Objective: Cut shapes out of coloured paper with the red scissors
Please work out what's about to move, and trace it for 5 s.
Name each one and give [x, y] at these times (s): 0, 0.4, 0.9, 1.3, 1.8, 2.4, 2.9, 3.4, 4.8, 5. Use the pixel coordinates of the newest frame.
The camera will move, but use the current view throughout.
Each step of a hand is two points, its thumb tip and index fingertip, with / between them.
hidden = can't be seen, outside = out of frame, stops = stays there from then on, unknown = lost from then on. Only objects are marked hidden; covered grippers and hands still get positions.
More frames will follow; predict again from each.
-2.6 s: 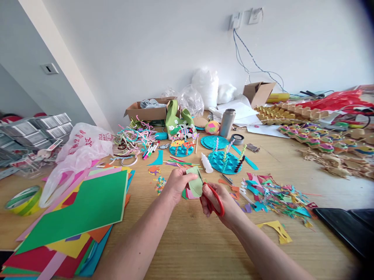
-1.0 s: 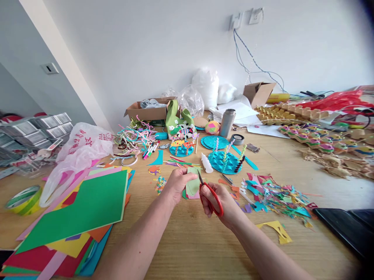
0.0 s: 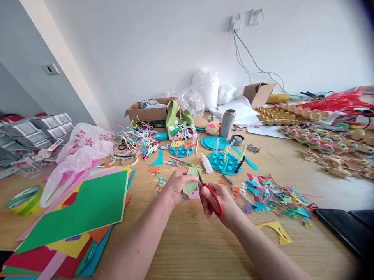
small light green paper piece: [191, 181] [191, 177] [192, 175] [192, 174] [193, 175] [193, 176] [193, 175] [194, 176] [194, 186] [195, 187]

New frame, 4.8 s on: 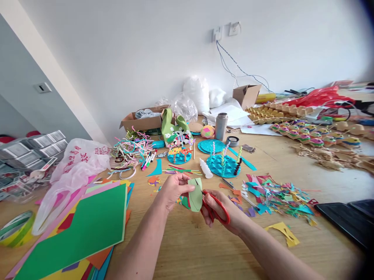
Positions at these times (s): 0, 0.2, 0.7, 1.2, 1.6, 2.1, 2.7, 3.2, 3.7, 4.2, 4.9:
small light green paper piece: [195, 194] [196, 196] [198, 193] [200, 191] [201, 191] [202, 191] [202, 192] stops
right hand: [203, 193]/[202, 206] [204, 194]/[202, 208] [205, 192]/[202, 208] [208, 191]/[205, 212] [209, 192]/[203, 206] [209, 192]/[205, 207] [209, 192]/[205, 207] [207, 192]/[205, 205] [207, 192]/[206, 204] [209, 192]/[209, 213] [208, 193]/[208, 215]

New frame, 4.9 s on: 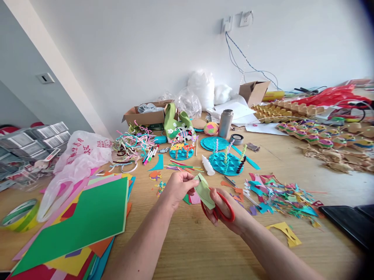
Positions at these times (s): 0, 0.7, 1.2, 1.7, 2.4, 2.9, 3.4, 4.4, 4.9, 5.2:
right hand: [210, 190]/[209, 212] [206, 190]/[206, 206] [208, 189]/[209, 210] [210, 187]/[209, 212] [210, 202]/[204, 207] [212, 212]/[200, 203] [210, 219]/[200, 208] [199, 203]/[205, 209] [200, 200]/[205, 208] [200, 199]/[206, 208]

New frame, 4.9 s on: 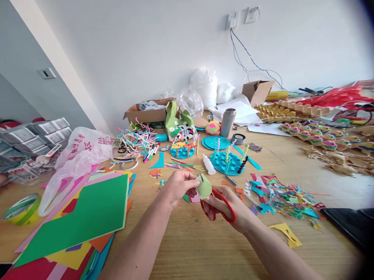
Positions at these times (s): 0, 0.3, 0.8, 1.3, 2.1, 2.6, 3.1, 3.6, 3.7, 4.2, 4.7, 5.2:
small light green paper piece: [204, 187] [203, 187] [203, 186] [203, 187] [202, 189] [202, 189] [202, 191] [201, 192] [201, 192] [201, 193] [201, 195] [197, 195]

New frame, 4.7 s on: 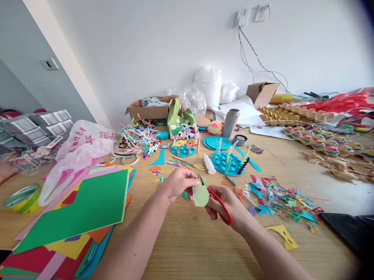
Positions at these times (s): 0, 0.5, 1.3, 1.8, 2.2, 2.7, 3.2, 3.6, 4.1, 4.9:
small light green paper piece: [200, 194] [197, 193] [195, 193] [191, 194] [191, 193] [189, 193] [188, 192] stops

